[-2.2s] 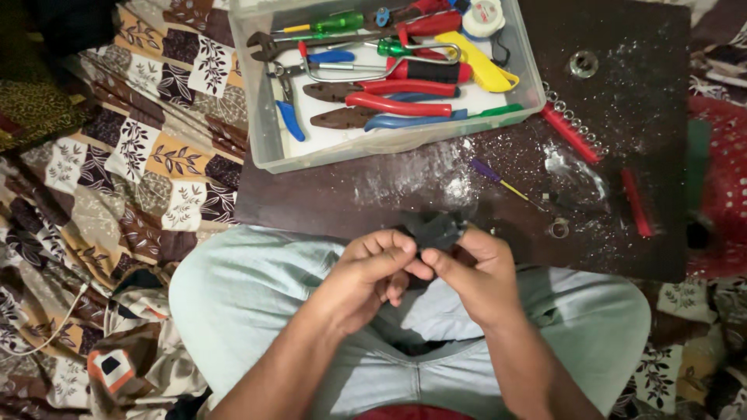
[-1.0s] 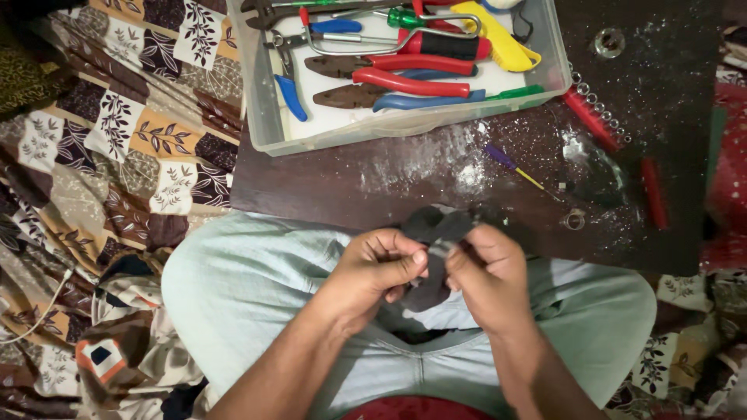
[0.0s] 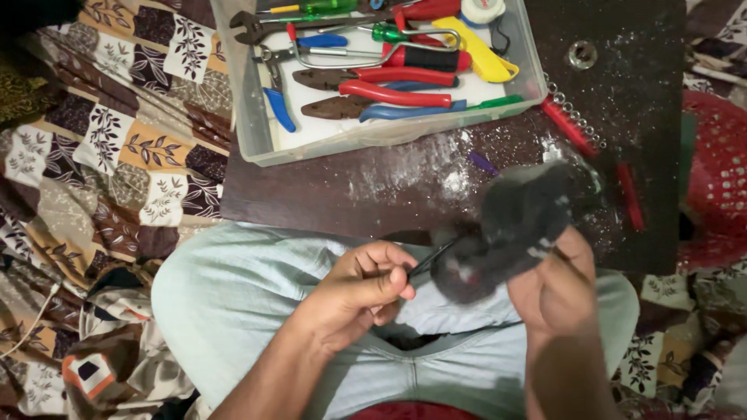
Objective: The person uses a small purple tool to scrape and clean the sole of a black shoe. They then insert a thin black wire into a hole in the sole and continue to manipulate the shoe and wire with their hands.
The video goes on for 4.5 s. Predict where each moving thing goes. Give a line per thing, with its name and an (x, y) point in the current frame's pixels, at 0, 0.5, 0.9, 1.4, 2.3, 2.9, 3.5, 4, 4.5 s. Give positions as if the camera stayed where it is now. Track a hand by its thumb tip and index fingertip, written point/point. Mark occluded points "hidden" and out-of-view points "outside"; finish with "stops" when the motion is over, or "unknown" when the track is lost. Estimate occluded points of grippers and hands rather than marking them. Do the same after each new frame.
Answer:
dark grey sock-like cloth: (511, 231) (415, 323) (414, 327) (408, 320) (418, 311) (458, 319) (472, 328) (469, 329) (466, 312)
short black metal tool: (430, 259) (400, 178) (377, 113) (368, 58) stops
left hand: (399, 271)/(406, 267) (389, 240)/(393, 224) (354, 129)/(345, 118) (285, 16)/outside (303, 276)/(304, 263) (421, 270)/(404, 242) (451, 275)/(415, 250) (435, 268)/(401, 239) (435, 274)/(414, 267)
right hand: (539, 249)/(520, 216) (434, 305)/(411, 294) (414, 309)/(410, 312) (411, 305)/(404, 307) (419, 287)/(415, 270) (461, 295)/(456, 292) (472, 300)/(468, 299) (463, 304)/(456, 304) (467, 292)/(464, 283)

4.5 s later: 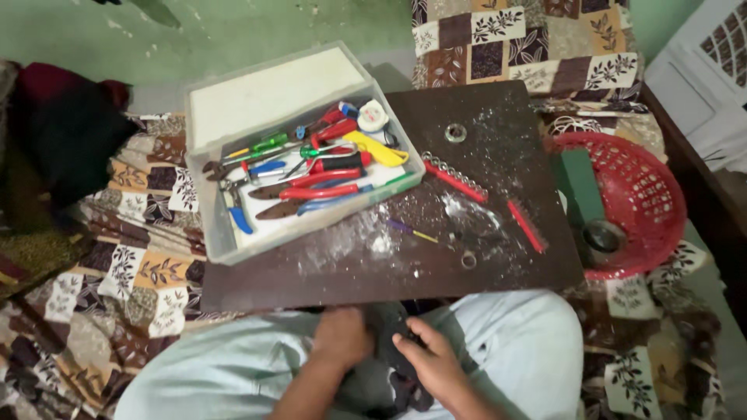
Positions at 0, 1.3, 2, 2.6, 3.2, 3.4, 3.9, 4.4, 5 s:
dark grey sock-like cloth: (403, 359) (367, 337) (337, 329) (316, 259) (319, 266) (320, 269) (281, 246) (331, 264) (267, 247)
thin black wire: (484, 218) (468, 214) (471, 212) (375, 224) (339, 229) (339, 236) (348, 291) (353, 250) (341, 305)
left hand: (370, 329)/(355, 326) (337, 352)/(337, 341) (327, 326)/(355, 311) (313, 261)/(323, 252) (320, 272)/(320, 262) (320, 271)/(319, 266) (278, 244)/(277, 239) (330, 287)/(327, 278) (262, 243)/(266, 241)
right hand: (397, 339)/(399, 332) (422, 218)/(439, 210) (443, 216)/(452, 213) (349, 262)/(358, 245) (331, 271)/(332, 256) (329, 278)/(330, 263) (331, 298)/(333, 289) (340, 290)/(344, 276) (338, 323)/(345, 319)

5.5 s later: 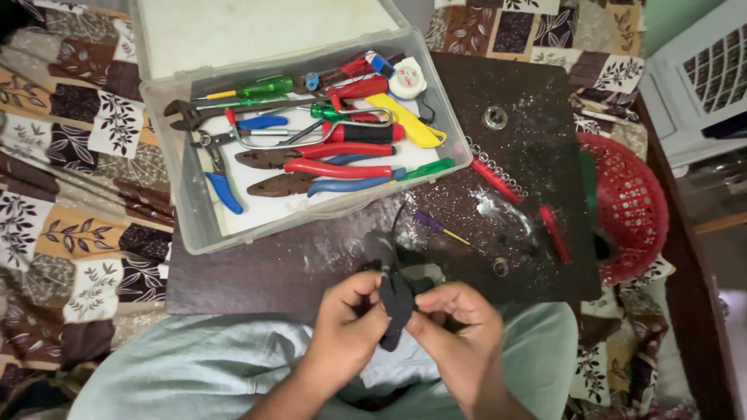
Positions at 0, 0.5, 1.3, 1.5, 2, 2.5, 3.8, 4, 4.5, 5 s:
dark grey sock-like cloth: (397, 294) (376, 284) (401, 280) (399, 281) (397, 292) (396, 297) (395, 287) (389, 282) (391, 291) (399, 304)
thin black wire: (394, 236) (367, 238) (383, 241) (391, 232) (465, 258) (470, 281) (470, 288) (468, 291) (468, 292) (470, 308)
left hand: (396, 304)/(394, 301) (370, 286)/(373, 271) (403, 306)/(395, 303) (391, 309)/(389, 296) (395, 312)/(398, 308) (399, 312)/(400, 310) (403, 308)/(395, 307) (401, 312)/(385, 309) (400, 313)/(391, 313) (394, 308)/(400, 309)
right hand: (409, 318)/(421, 307) (406, 322)/(409, 305) (423, 310)/(441, 295) (424, 312)/(432, 290) (438, 281)/(434, 273) (435, 289)/(434, 280) (432, 297)/(444, 283) (426, 302)/(438, 287) (426, 304)/(438, 292) (426, 302)/(448, 296)

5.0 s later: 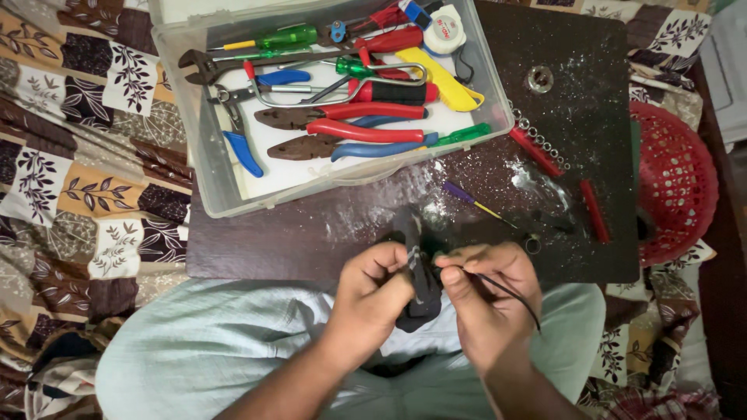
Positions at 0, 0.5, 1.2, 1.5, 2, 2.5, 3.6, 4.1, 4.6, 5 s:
dark grey sock-like cloth: (418, 274) (422, 278) (415, 251) (413, 256) (423, 276) (429, 296) (436, 270) (427, 265) (424, 246) (408, 260)
thin black wire: (496, 283) (502, 274) (505, 269) (503, 274) (506, 264) (496, 253) (521, 252) (469, 225) (420, 199) (396, 210)
left hand: (411, 278)/(419, 279) (418, 277)/(419, 288) (426, 288)/(406, 280) (418, 288)/(408, 284) (417, 285)/(417, 285) (424, 276)/(428, 286) (425, 272)/(429, 276) (430, 281)/(429, 277) (426, 272)/(420, 267) (397, 251)/(406, 254)
right hand: (447, 275)/(472, 269) (453, 268)/(474, 259) (453, 268)/(472, 258) (448, 275)/(466, 269) (456, 279)/(473, 271) (463, 262)/(464, 253) (490, 261)/(501, 249) (450, 275)/(445, 253) (447, 279)/(460, 237) (437, 299)/(444, 272)

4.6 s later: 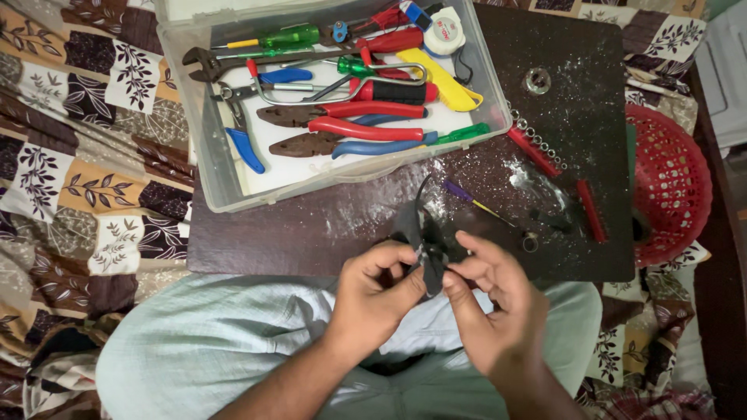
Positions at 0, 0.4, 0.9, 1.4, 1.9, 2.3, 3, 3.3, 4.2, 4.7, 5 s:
dark grey sock-like cloth: (424, 247) (408, 260) (374, 236) (421, 283) (361, 232) (423, 268) (426, 276) (422, 281) (394, 294) (392, 285) (393, 276)
thin black wire: (420, 201) (396, 211) (442, 238) (401, 223) (483, 231) (426, 214) (420, 210) (421, 233) (404, 148) (315, 49) hidden
left hand: (425, 273)/(419, 268) (397, 252)/(406, 254) (369, 248)/(376, 243) (418, 288)/(424, 275) (351, 245)/(352, 236) (423, 274)/(415, 271) (421, 285)/(429, 270) (421, 291)/(427, 270) (391, 306)/(388, 295) (388, 301)/(387, 292) (388, 309)/(387, 292)
right hand: (446, 280)/(459, 238) (436, 299)/(444, 273) (466, 297)/(479, 281) (454, 305)/(436, 288) (486, 288)/(505, 276) (448, 291)/(468, 253) (458, 307)/(470, 298) (440, 321)/(445, 296) (450, 201)/(443, 181) (351, 40)/(345, 23) (432, 90)/(437, 78)

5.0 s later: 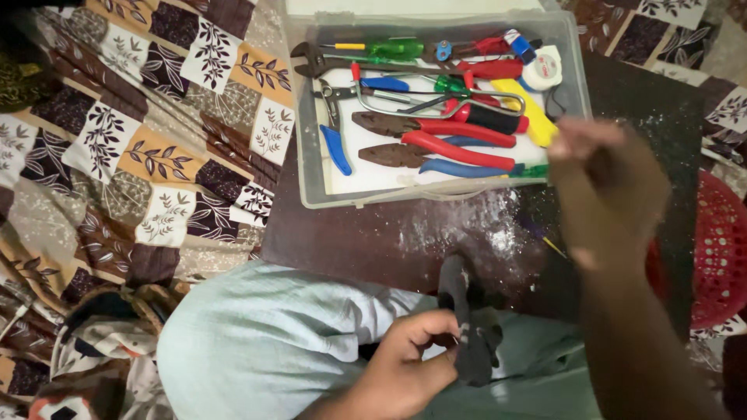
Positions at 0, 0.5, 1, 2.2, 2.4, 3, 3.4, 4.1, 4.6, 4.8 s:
dark grey sock-like cloth: (472, 327) (475, 360) (495, 315) (472, 291) (486, 268) (496, 250) (492, 264) (502, 264) stops
small purple-handled screwdriver: (543, 237) (543, 237) (543, 237) (579, 208) (547, 236) (577, 259) (597, 240) (493, 258) (492, 269) (487, 265)
left hand: (463, 361)/(464, 343) (479, 378)/(482, 362) (503, 320)/(509, 310) (478, 292)/(479, 274) (495, 254)/(496, 235) (504, 252)/(504, 231) (503, 264)/(505, 245) (512, 277)/(512, 257) (509, 277)/(493, 276) (499, 270)/(485, 273)
right hand: (557, 151)/(566, 140) (569, 321)/(581, 334) (569, 316)/(583, 318) (628, 233)/(637, 218) (578, 255)/(588, 228) (594, 247)/(608, 243) (636, 237)/(647, 217) (516, 284)/(527, 269) (520, 288)/(529, 276) (512, 291)/(526, 278)

